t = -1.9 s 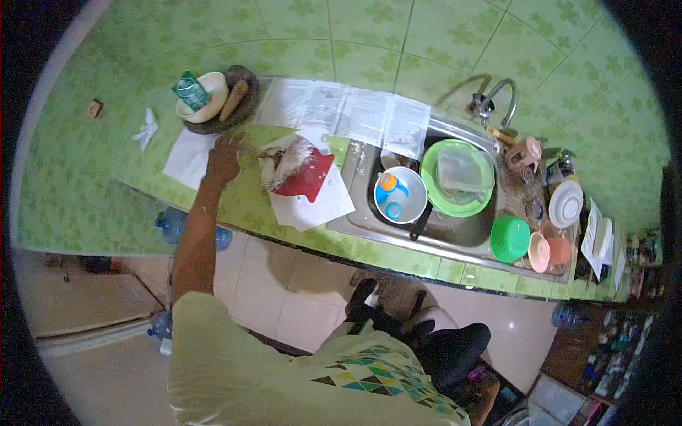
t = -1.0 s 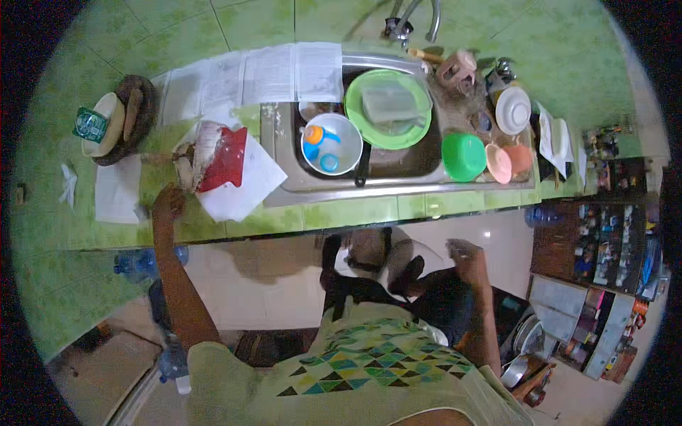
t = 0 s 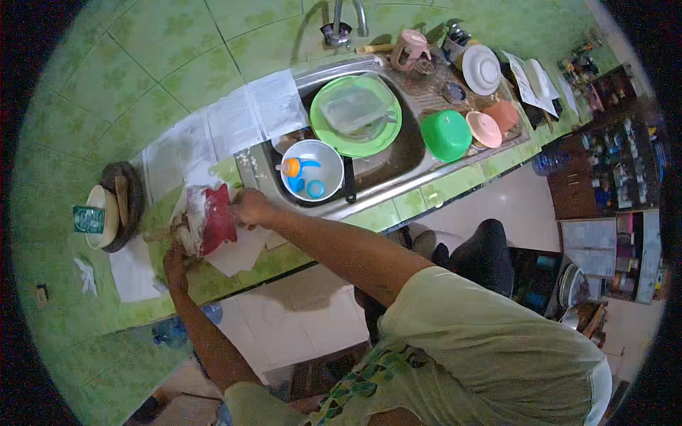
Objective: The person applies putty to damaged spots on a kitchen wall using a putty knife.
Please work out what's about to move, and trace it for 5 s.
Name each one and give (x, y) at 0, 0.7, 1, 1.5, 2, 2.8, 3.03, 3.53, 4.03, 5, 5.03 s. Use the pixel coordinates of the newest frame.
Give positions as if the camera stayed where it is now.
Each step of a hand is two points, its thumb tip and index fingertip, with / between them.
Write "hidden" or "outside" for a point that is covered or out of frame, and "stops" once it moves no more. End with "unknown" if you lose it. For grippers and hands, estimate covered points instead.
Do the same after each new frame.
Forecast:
red plastic putty scraper: (212, 218) (220, 215) (330, 176) (398, 160) (265, 216) (185, 226) (196, 221) (302, 193) (385, 159) (475, 216) (480, 223)
wooden-handled metal trowel: (170, 230) (179, 245) (183, 245) (201, 216) (160, 242) (147, 296) (139, 278) (156, 255) (204, 210) (297, 170) (298, 171)
clear plastic tray of white putty: (188, 236) (195, 241) (190, 238) (209, 212) (173, 230) (160, 283) (156, 264) (183, 247) (240, 213) (331, 178) (332, 178)
stained white paper sheet: (234, 245) (234, 245) (234, 245) (234, 245) (234, 245) (143, 216) (157, 224) (235, 206) (320, 169) (333, 183) (335, 183)
left hand: (179, 244)/(184, 243) (196, 237)/(199, 237) (189, 257)/(195, 255) (214, 235)/(219, 233) (173, 261)/(180, 262) (164, 311)/(170, 307) (155, 296)/(163, 294) (166, 273)/(172, 271) (203, 230)/(206, 229) (293, 190)/(294, 186) (296, 190)/(298, 186)
right hand: (226, 210)/(235, 213) (287, 184)/(282, 175) (384, 163)/(386, 162) (444, 173)/(446, 172) (310, 185)/(305, 185) (212, 213)/(223, 205) (227, 207)/(236, 207) (317, 179)/(322, 179) (385, 143)/(390, 140) (492, 179)/(490, 180) (501, 187)/(498, 189)

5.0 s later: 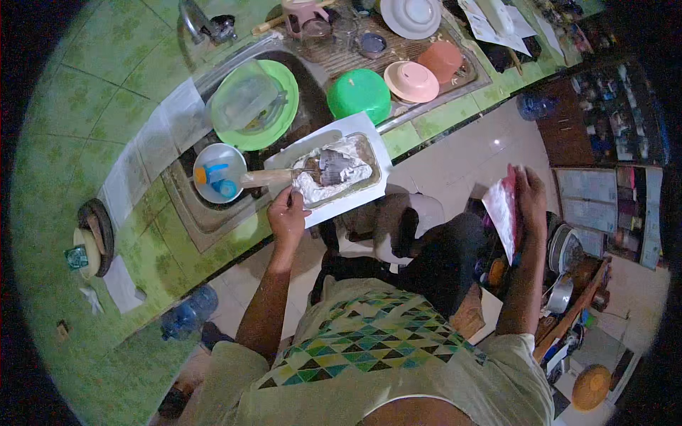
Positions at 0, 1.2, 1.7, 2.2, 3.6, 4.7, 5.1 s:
red plastic putty scraper: (503, 211) (564, 118) (579, 154) (607, 124) (485, 137) (489, 70) (489, 75)
wooden-handled metal trowel: (298, 173) (375, 174) (375, 174) (375, 174) (332, 153) (360, 186) (367, 191)
clear plastic tray of white putty: (335, 170) (345, 180) stops
stained white paper sheet: (343, 183) (323, 188) stops
right hand: (520, 169)/(516, 170) (586, 115)/(575, 119) (600, 158)/(589, 153) (624, 141)/(613, 129) (504, 115)/(488, 120) (502, 46)/(484, 47) (505, 54)/(491, 56)

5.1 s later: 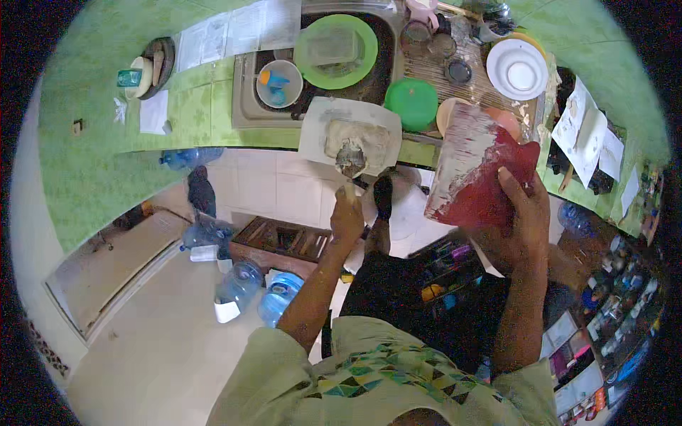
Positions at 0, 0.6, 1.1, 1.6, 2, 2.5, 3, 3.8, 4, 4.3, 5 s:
red plastic putty scraper: (480, 170) (480, 174) (478, 168) (479, 171) (472, 174) (429, 191) (437, 185) (371, 163) (372, 168) (374, 173) (385, 177)
wooden-handled metal trowel: (350, 166) (350, 169) (323, 171) (329, 151) (329, 154) (325, 151) (331, 156) (281, 181) (282, 188) (308, 185) (302, 189)
left hand: (359, 198)/(345, 188) (359, 201)/(343, 190) (323, 204)/(309, 183) (314, 183)/(312, 161) (314, 185)/(313, 161) (302, 178)/(305, 154) (313, 191)/(313, 167) (301, 205)/(293, 183) (298, 211)/(289, 191) (305, 208)/(300, 190) (290, 196)/(287, 185)
right hand: (505, 170)/(503, 159) (503, 172)/(499, 160) (504, 167)/(501, 154) (502, 173)/(502, 158) (491, 174)/(493, 161) (440, 191)/(440, 183) (449, 183)/(451, 175) (394, 141)/(383, 141) (391, 145)/(380, 145) (391, 152)/(382, 152) (403, 147)/(387, 138)

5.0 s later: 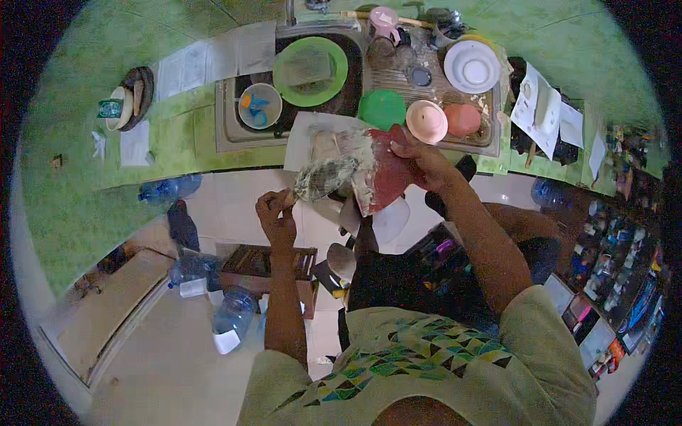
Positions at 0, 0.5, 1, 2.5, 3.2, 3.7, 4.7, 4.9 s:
red plastic putty scraper: (383, 168) (410, 153) (395, 172) (392, 169) (397, 167) (381, 176) (392, 169) (400, 164)
wooden-handled metal trowel: (318, 181) (319, 169) (302, 182) (338, 179) (340, 177) (322, 209) (312, 183) (311, 177)
left hand: (291, 202)/(289, 191) (287, 199)/(286, 187) (305, 203)/(294, 189) (310, 212)/(290, 208) (310, 210)/(294, 208) (296, 220)/(287, 216) (287, 198)/(275, 196) (283, 193)/(270, 187)
right hand: (396, 140)/(378, 136) (431, 136)/(418, 130) (412, 151)/(403, 146) (409, 152)/(400, 142) (422, 151)/(407, 138) (397, 162)/(387, 156) (415, 152)/(398, 145) (422, 152)/(407, 144)

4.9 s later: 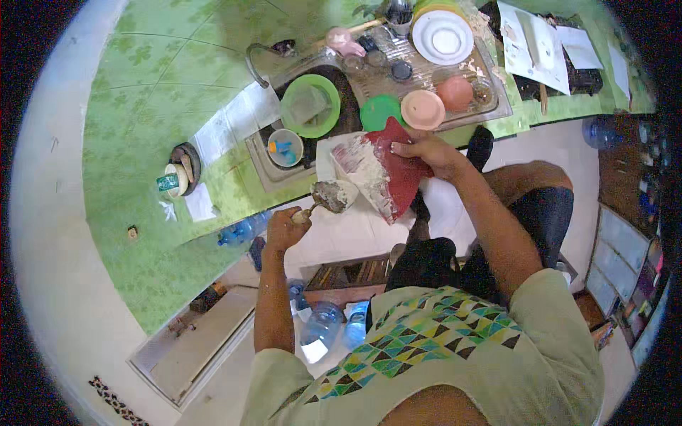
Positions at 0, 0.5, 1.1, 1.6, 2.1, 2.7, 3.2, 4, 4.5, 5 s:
red plastic putty scraper: (382, 166) (379, 180) (361, 186) (347, 191) (364, 181) (450, 150) (475, 159) (510, 168) (486, 136) (427, 64)
wooden-handled metal trowel: (328, 197) (325, 203) (329, 203) (331, 197) (313, 196) (344, 178) (335, 190) (371, 166) (349, 181) (367, 226)
left hand: (308, 216)/(299, 213) (322, 209)/(311, 195) (320, 209)/(315, 195) (330, 201)/(315, 194) (322, 196)/(309, 187) (354, 208)/(343, 199) (368, 197)/(376, 198) (373, 168)/(386, 165) (359, 159)/(368, 156) (239, 169)/(246, 165)
right hand: (392, 149)/(385, 146) (396, 158)/(388, 151) (370, 165)/(359, 163) (356, 173)/(349, 170) (379, 158)/(370, 150) (465, 133)/(455, 126) (496, 146)/(487, 139) (510, 170)/(504, 153) (514, 128)/(496, 120) (458, 54)/(435, 42)

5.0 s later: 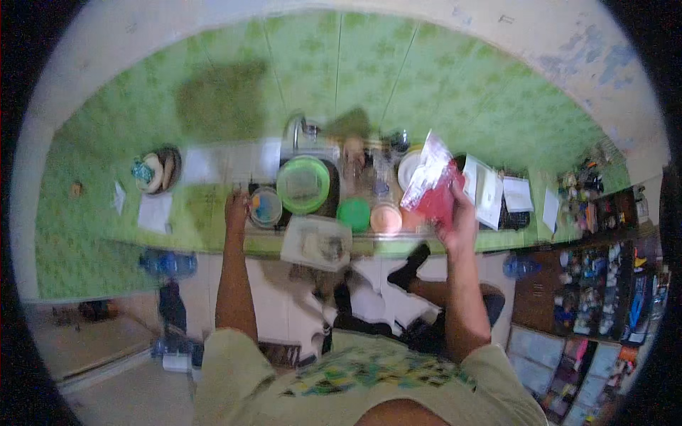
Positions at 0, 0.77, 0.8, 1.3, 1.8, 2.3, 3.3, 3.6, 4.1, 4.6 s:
red plastic putty scraper: (433, 183) (420, 193) (422, 194) (415, 155) (383, 55) outside outside (386, 3) (391, 4) outside
left hand: (236, 201)/(240, 202) (205, 92)/(193, 83) (203, 89)/(191, 81) (203, 72)/(194, 67) (194, 74)/(196, 68) (200, 78)/(198, 69) (195, 80)/(198, 75) (192, 81)/(196, 79) (188, 81)/(193, 79) (182, 82)/(185, 79)
right hand: (451, 182)/(440, 174) (446, 206)/(435, 192) (448, 204)/(437, 189) (446, 161)/(436, 142) (400, 60)/(402, 53) (325, 7)/outside (308, 9)/outside (352, 14)/(375, 7) (348, 16)/(379, 5) (351, 5)/outside

